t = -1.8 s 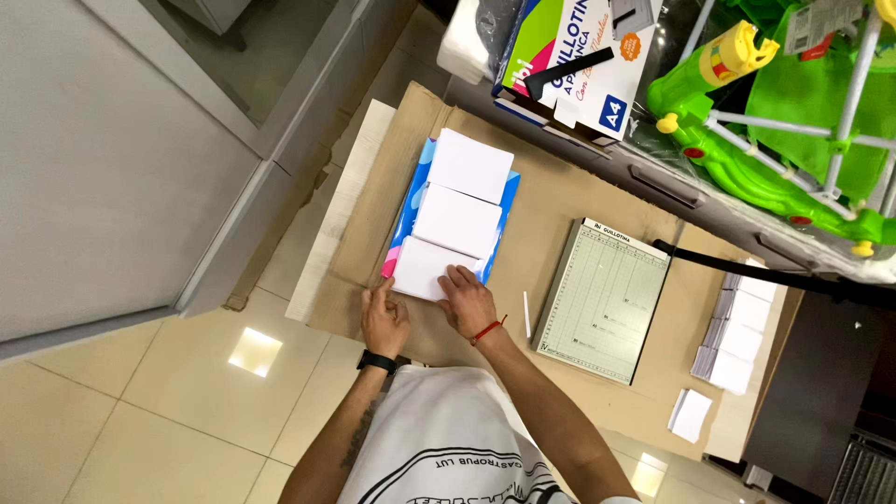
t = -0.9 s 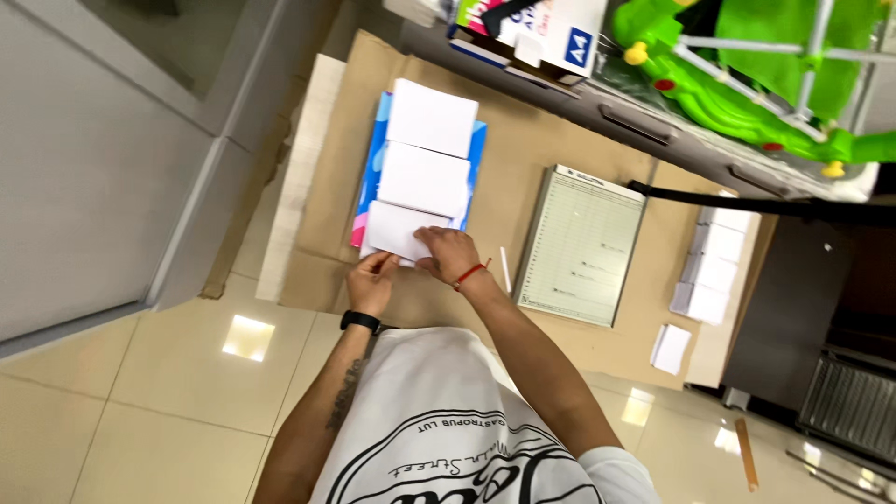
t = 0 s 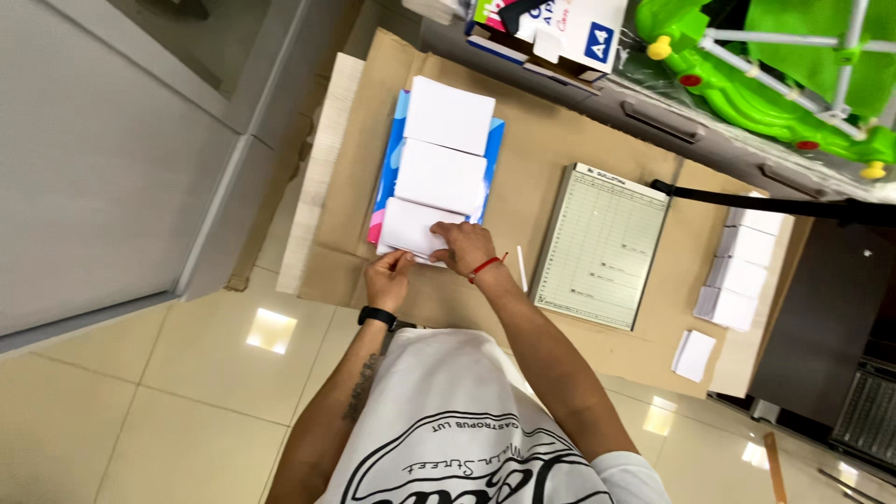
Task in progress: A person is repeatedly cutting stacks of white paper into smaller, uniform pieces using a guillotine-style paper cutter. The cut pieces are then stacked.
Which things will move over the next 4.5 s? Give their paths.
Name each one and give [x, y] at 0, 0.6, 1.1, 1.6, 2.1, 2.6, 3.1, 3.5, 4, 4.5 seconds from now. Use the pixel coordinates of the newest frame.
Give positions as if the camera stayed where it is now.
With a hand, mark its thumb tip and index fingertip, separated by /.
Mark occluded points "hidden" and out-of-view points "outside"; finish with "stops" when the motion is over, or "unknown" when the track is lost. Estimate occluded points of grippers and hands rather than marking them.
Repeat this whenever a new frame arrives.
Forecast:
left hand: [408, 252]/[411, 250] [412, 251]/[416, 251] [411, 251]/[416, 251] [411, 251]/[414, 251] [411, 251]/[418, 259] [388, 245]/[394, 256] [372, 260]/[373, 242] [380, 258]/[378, 243] [390, 253]/[379, 239] [402, 254]/[403, 253]
right hand: [432, 257]/[433, 232] [434, 258]/[435, 232] [432, 257]/[435, 231] [434, 256]/[434, 232] [433, 257]/[432, 233] [416, 270]/[420, 230] [418, 246]/[424, 229] [412, 252]/[428, 232] stops

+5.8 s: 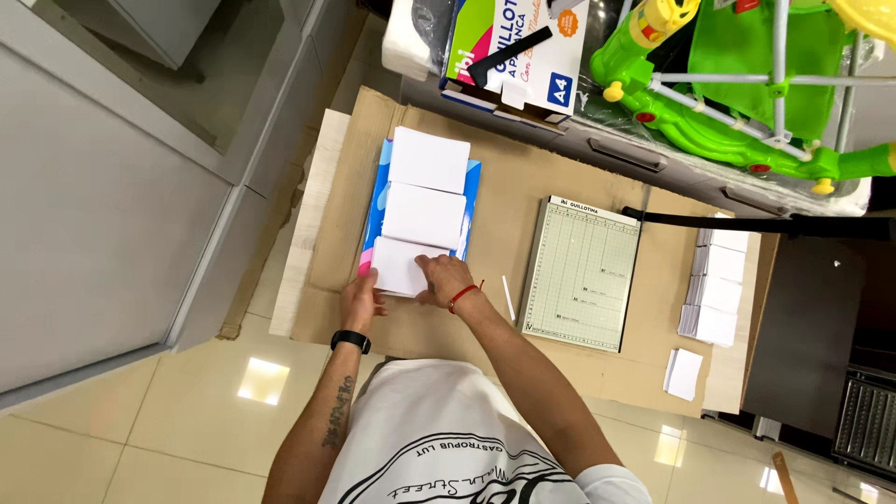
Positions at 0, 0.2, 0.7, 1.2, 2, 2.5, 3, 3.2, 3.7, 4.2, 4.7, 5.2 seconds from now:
black guillotine blade lever: [763, 225] [763, 225] [763, 225] [763, 225] [763, 225] [763, 225] [763, 225] [763, 225] [763, 225] [763, 225] [763, 225] [775, 256]
white paper sheets: [409, 267] [409, 269] [441, 291] [559, 309] [617, 265] [616, 264] [616, 264] [616, 263] [618, 262] [619, 263] [637, 262] [637, 260]
left hand: [376, 273]/[382, 277] [380, 274]/[384, 279] [411, 293]/[415, 296] [540, 307]/[540, 316] [631, 266]/[632, 249] [631, 269]/[627, 246] [633, 270]/[629, 247] [632, 269]/[631, 248] [635, 269]/[634, 247] [637, 270]/[637, 247] [648, 272]/[649, 249] [645, 268]/[646, 245]
right hand: [418, 302]/[418, 265] [421, 300]/[420, 263] [484, 314]/[484, 305] [590, 335]/[590, 332] [642, 279]/[641, 278] [644, 276]/[644, 273] [646, 274]/[646, 272] [646, 274]/[646, 272] [647, 273]/[648, 272] [646, 273]/[646, 272] [686, 287]/[680, 290] [788, 268]/[808, 280]

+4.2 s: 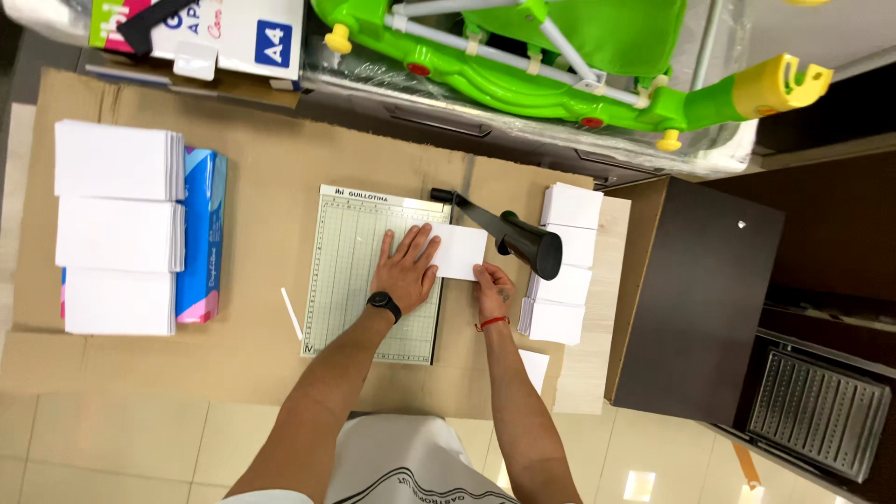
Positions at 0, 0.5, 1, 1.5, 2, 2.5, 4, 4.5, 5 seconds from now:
black guillotine blade lever: [504, 230] [504, 230] [485, 268] [451, 307] [449, 302] [512, 216] [504, 193] stops
left hand: [437, 265]/[441, 236] [445, 268]/[448, 239] [444, 263]/[448, 233] [444, 265]/[449, 236] [444, 266]/[448, 238] [449, 265]/[454, 234] [272, 348]/[266, 324] [147, 354]/[130, 338] [138, 341]/[107, 322]
right hand: [475, 262]/[477, 259] [492, 283]/[493, 285] [481, 288]/[509, 303] [437, 388]/[442, 398] [435, 383]/[436, 396] [547, 257]/[497, 245] [276, 322]/[288, 321] [173, 324]/[152, 300] [164, 320]/[153, 295]

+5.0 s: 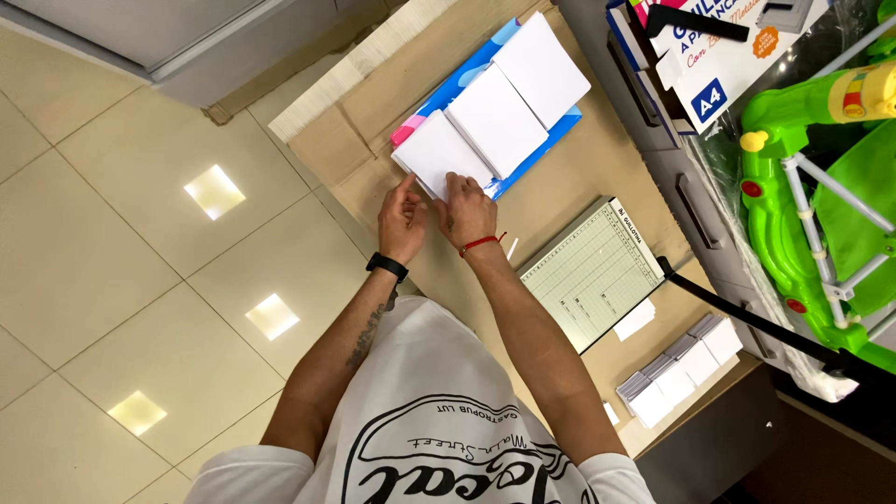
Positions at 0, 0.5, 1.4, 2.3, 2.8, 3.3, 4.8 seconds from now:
black guillotine blade lever: [777, 330] [777, 330] [777, 330] [777, 330] [777, 330] [777, 330] [620, 348]
white paper sheets: [441, 154] [444, 159] [567, 308] [616, 304] [613, 299] [612, 300] [629, 308]
left hand: [420, 205]/[412, 173] [416, 206]/[403, 175] [548, 299]/[541, 303] [621, 307]/[636, 294] [622, 304]/[635, 288] [620, 304]/[632, 287] [629, 314]/[646, 303]
right hand: [438, 202]/[448, 178] [449, 201]/[449, 179] [564, 324]/[568, 316] [625, 323]/[624, 323] [623, 319]/[620, 319] [628, 320]/[625, 319] [596, 413]/[586, 416]

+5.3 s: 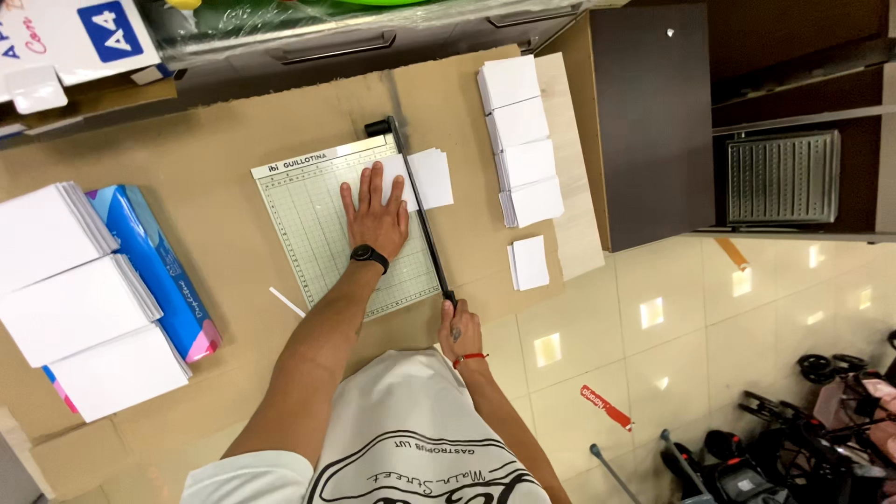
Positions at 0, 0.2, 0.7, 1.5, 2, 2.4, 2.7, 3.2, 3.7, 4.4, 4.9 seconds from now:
black guillotine blade lever: [426, 231] [426, 229] [458, 162] [435, 87] stops
white paper sheets: hidden hidden hidden [114, 371] [114, 371] [114, 371] [114, 371] [100, 367] [101, 366] [101, 365] [94, 373]
left hand: [405, 198]/[403, 175] [405, 198]/[403, 174] [402, 194]/[400, 166] [430, 202]/[425, 169] [385, 292]/[383, 275] [293, 341]/[287, 325] [206, 398]/[198, 387] [145, 412]/[127, 404] [137, 402]/[130, 395] [149, 380]/[149, 372] [144, 382]/[147, 375]
right hand: [449, 301]/[451, 318] [450, 300]/[451, 319] [507, 193]/[448, 214] [439, 197]/[439, 197] [433, 231]/[436, 232] [287, 331]/[292, 328] [159, 399]/[145, 385] [171, 374]/[145, 362] [164, 372]/[140, 359] [159, 369]/[136, 352] [129, 382]/[95, 352]

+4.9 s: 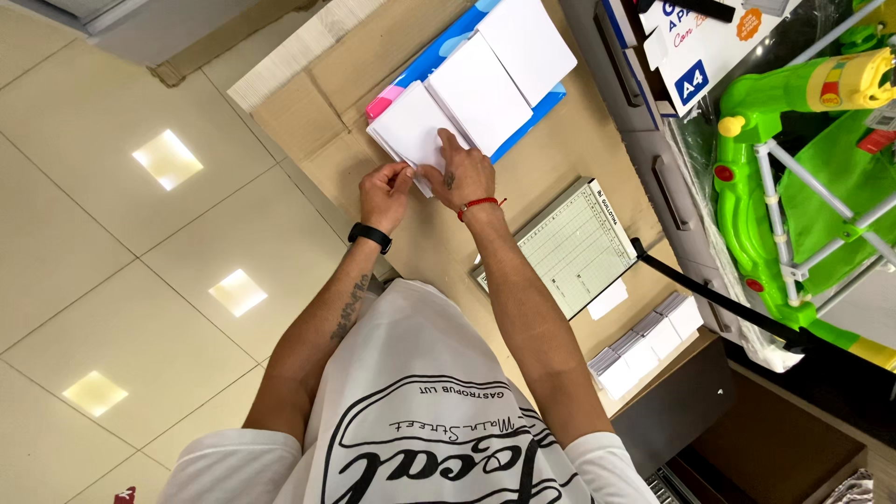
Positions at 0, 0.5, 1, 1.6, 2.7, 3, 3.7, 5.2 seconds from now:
white paper sheets: [417, 132] [418, 131] [419, 130] [419, 129] [474, 196] [527, 243] [586, 298] [600, 289]
left hand: [409, 168]/[414, 168] [409, 167]/[414, 168] [410, 166]/[415, 168] [411, 167]/[417, 167] [450, 214]/[449, 230] [501, 254]/[496, 268] [568, 296]/[576, 292] [592, 290]/[601, 280]
right hand: [426, 166]/[441, 129] [426, 173]/[437, 135] [430, 164]/[436, 137] [430, 176]/[438, 145] [492, 238]/[490, 234] [526, 283]/[525, 280] [583, 313]/[582, 317] [599, 302]/[594, 303]

